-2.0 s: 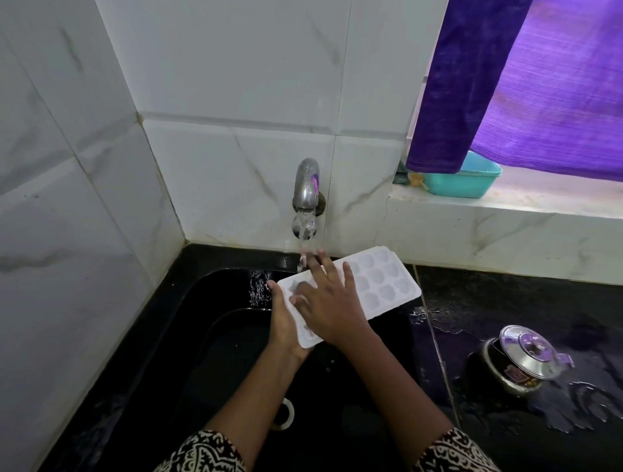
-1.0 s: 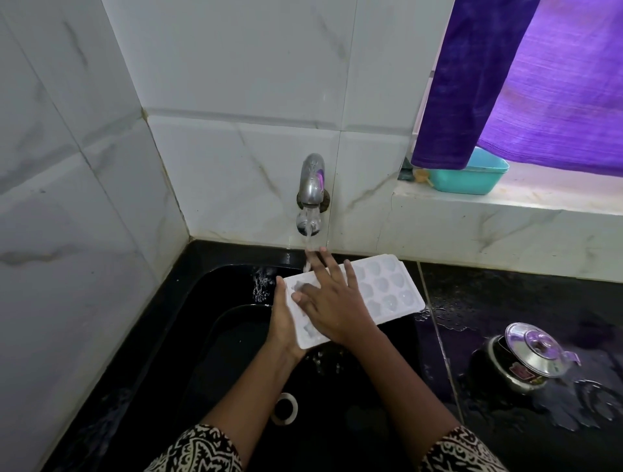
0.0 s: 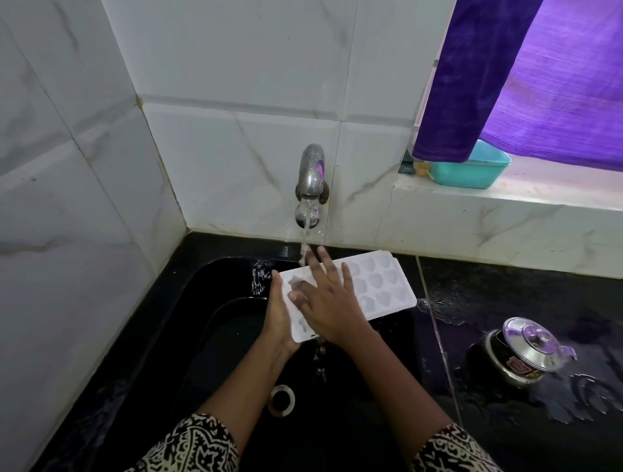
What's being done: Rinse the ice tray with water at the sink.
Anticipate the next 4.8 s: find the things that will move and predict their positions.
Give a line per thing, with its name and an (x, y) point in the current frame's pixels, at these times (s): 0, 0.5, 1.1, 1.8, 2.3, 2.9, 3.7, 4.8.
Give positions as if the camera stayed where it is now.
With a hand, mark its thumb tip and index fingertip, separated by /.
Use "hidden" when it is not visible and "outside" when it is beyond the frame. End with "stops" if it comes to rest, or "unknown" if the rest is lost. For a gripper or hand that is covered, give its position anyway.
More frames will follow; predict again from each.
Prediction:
white plastic ice tray: (348, 294) (353, 298) (343, 280) (341, 284) (338, 280) (339, 286) (337, 286) (328, 281)
left hand: (277, 270)/(319, 272) (282, 273)/(327, 276) (270, 264)/(323, 265) (272, 267)/(318, 263) (268, 268)/(316, 263) (269, 273)/(308, 271) (266, 277)/(313, 274) (260, 277)/(305, 272)
right hand: (290, 290)/(293, 283) (291, 287)/(300, 286) (304, 306)/(301, 292) (293, 295)/(298, 294) (289, 303)/(291, 293) (285, 306)/(293, 302) (296, 311)/(297, 300) (294, 318)/(298, 317)

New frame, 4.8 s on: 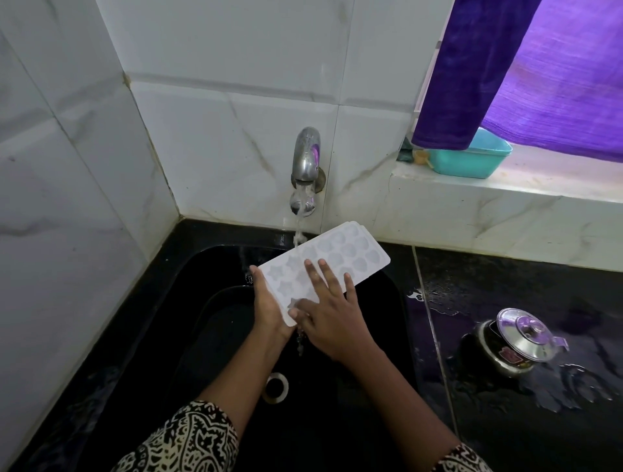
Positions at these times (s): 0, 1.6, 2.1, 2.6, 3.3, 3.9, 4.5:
white plastic ice tray: (323, 271) (317, 270) (317, 290) (289, 323) (298, 314) (277, 325) (326, 305)
left hand: (254, 265)/(300, 261) (249, 268)/(295, 263) (248, 280)/(297, 280) (222, 310)/(267, 307) (227, 302)/(271, 301) (207, 316)/(252, 315) (261, 304)/(299, 319)
right hand: (288, 307)/(292, 306) (288, 311)/(288, 302) (286, 308)/(283, 299) (306, 297)/(317, 267) (307, 291)/(319, 265) (305, 298)/(311, 272) (368, 296)/(356, 277)

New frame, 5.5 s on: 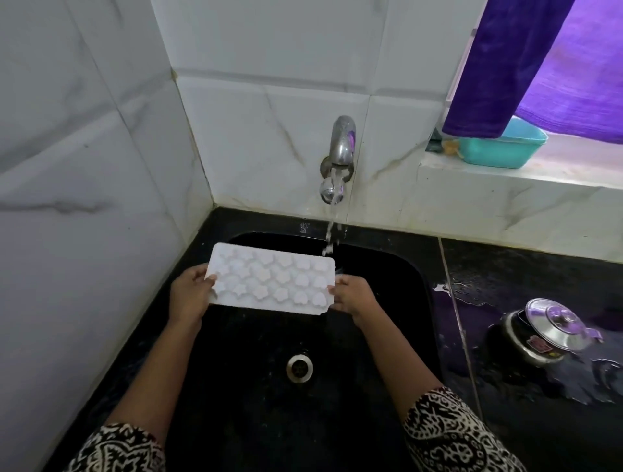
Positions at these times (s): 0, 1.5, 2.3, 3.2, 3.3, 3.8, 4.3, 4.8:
white plastic ice tray: (271, 279) (254, 274) (274, 286) (312, 311) (313, 325) (302, 274) (328, 278) (313, 326)
left hand: (212, 279)/(213, 267) (199, 275)/(193, 250) (223, 285)/(213, 256) (245, 313)/(253, 290) (235, 319)/(245, 294) (244, 259)/(183, 203) (254, 265)/(219, 213) (260, 315)/(243, 277)
right hand: (327, 290)/(325, 284) (329, 182)/(325, 195) (336, 267)/(318, 290) (371, 304)/(364, 311) (365, 317)/(370, 321) (395, 276)/(440, 240) (426, 277)/(471, 242) (376, 334)/(406, 313)

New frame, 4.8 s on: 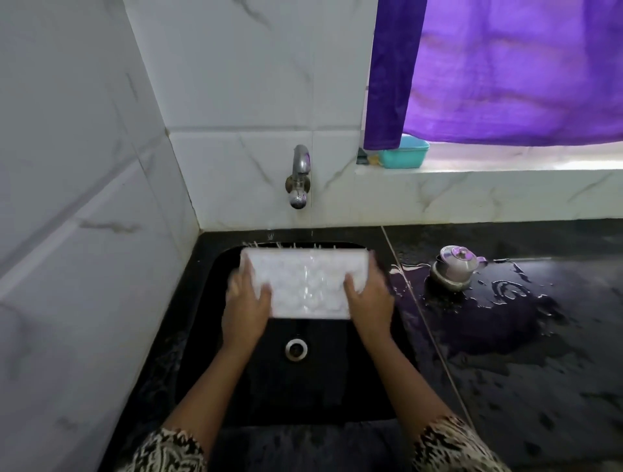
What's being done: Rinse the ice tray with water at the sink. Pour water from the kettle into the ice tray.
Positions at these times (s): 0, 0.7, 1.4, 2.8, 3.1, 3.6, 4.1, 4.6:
white plastic ice tray: (305, 282) (328, 302) (508, 311) (508, 327) stops
left hand: (265, 285)/(247, 263) (248, 275)/(265, 281) (498, 336)/(430, 289) (497, 348)/(446, 310) (508, 350)/(442, 301) stops
right hand: (346, 277)/(363, 263) (401, 286)/(399, 289) (562, 305)/(557, 296) (552, 325)/(557, 313) (550, 328)/(555, 315) (511, 275)/(504, 269) (470, 258)/(485, 263) (474, 255)/(496, 259)

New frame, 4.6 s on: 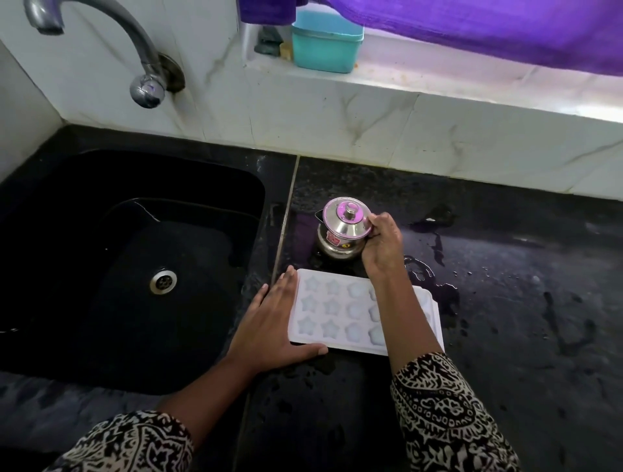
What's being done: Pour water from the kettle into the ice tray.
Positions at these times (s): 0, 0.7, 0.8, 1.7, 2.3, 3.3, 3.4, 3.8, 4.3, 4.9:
small steel kettle with lid: (345, 228) (378, 264) (377, 269) (362, 273) (358, 273) (355, 271) (355, 271) (357, 271) (362, 273) (376, 265)
right hand: (365, 217)/(380, 229) (408, 244)/(420, 258) (406, 250)/(422, 266) (379, 247)/(395, 261) (371, 245)/(387, 257) (363, 239)/(379, 252) (363, 239)/(378, 252) (364, 241)/(382, 253) (373, 241)/(389, 253) (398, 239)/(410, 250)

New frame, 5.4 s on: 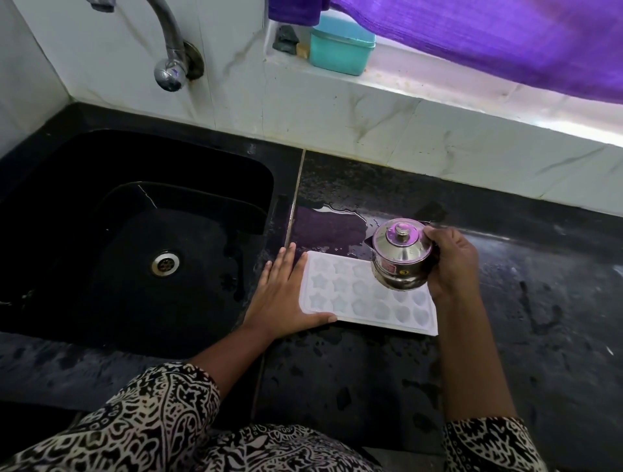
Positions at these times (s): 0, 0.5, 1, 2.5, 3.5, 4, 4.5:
small steel kettle with lid: (402, 253) (402, 257) (399, 254) (412, 251) (419, 261) stops
right hand: (423, 231)/(433, 239) (419, 232)/(431, 242) (417, 230)/(427, 239) (433, 229)/(444, 238) (438, 238)/(447, 246) stops

